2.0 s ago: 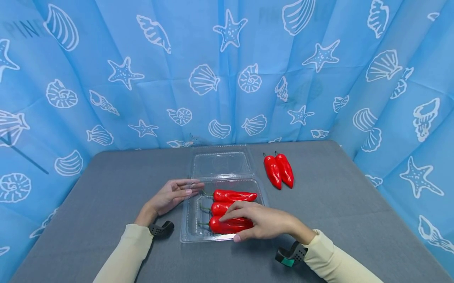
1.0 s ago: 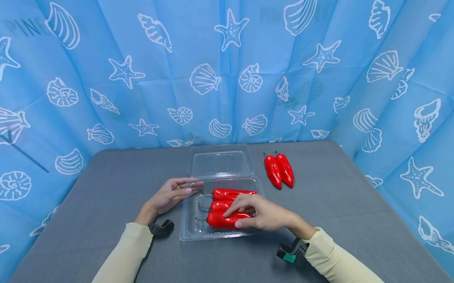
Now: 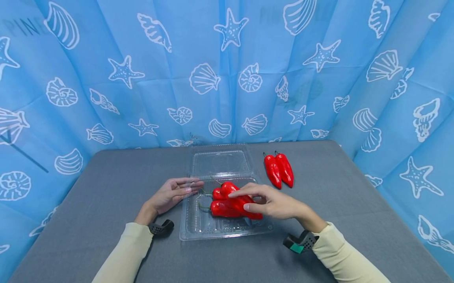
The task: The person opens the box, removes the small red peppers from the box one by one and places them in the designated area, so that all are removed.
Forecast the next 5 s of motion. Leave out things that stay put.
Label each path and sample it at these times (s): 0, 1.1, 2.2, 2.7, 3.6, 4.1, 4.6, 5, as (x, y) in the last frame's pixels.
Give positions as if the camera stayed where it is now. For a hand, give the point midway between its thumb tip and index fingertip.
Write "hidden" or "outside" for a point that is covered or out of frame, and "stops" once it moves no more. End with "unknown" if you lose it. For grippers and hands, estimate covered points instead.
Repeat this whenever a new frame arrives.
red pepper: (240, 200) (253, 185) (281, 166) (294, 164) (297, 168) stops
right hand: (242, 204) (256, 186) (283, 165) (296, 160) (300, 164) stops

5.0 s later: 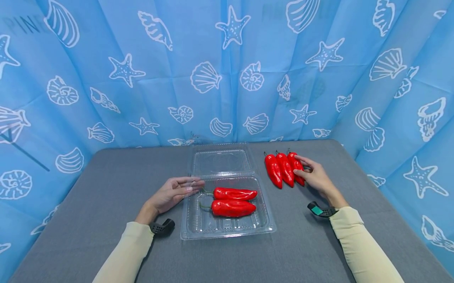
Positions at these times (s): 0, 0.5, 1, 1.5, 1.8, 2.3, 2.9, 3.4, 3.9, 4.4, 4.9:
right hand: (300, 164) (299, 164) (302, 161) (299, 156) (293, 155) (278, 161) (258, 177) (241, 193) (233, 203) (232, 210) (232, 214)

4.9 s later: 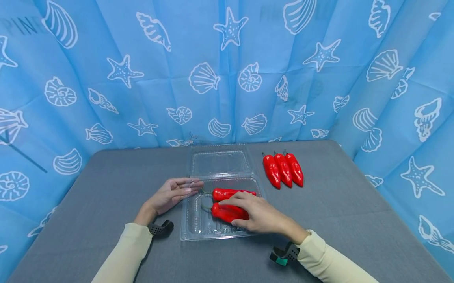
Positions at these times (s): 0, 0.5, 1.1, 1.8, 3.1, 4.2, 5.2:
red pepper: (232, 214) (234, 217) (234, 216) (234, 216) (236, 198) (253, 181) (275, 164)
right hand: (231, 215) (231, 217) (231, 219) (232, 221) (238, 199) (255, 179) (278, 161)

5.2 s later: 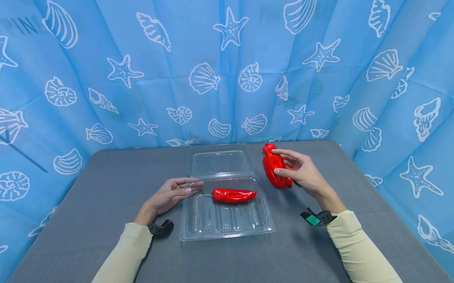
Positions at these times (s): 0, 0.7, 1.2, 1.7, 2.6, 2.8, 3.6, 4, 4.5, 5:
red pepper: (275, 164) (293, 159) (302, 159) (306, 162) (307, 167) stops
right hand: (278, 161) (294, 153) (303, 153) (308, 156) (309, 161) (309, 161) (307, 162) (308, 160) (311, 157) (305, 153)

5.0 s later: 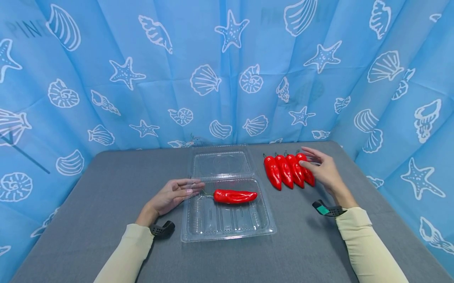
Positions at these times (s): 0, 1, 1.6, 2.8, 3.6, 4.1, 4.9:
red pepper: (234, 197) (234, 197) (234, 197) (234, 197) (233, 203) (233, 207) (233, 209)
right hand: (306, 155) (277, 163) (258, 175) (232, 197) (230, 207) (231, 209) (233, 210)

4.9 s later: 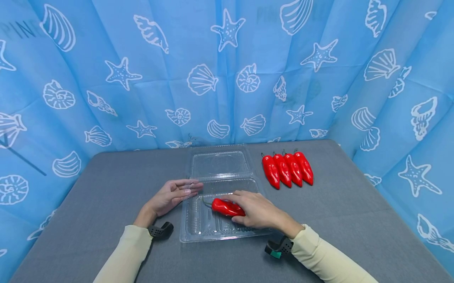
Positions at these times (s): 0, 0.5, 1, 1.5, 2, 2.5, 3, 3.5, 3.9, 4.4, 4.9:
red pepper: (231, 209) (231, 206) (231, 199) (232, 196) (236, 192) (242, 185) (249, 179) (259, 172) (268, 167) (282, 160) (294, 158)
right hand: (231, 210) (231, 204) (229, 198) (231, 197) (236, 193) (242, 186) (250, 179) (260, 171) (269, 165) (284, 156) (295, 153)

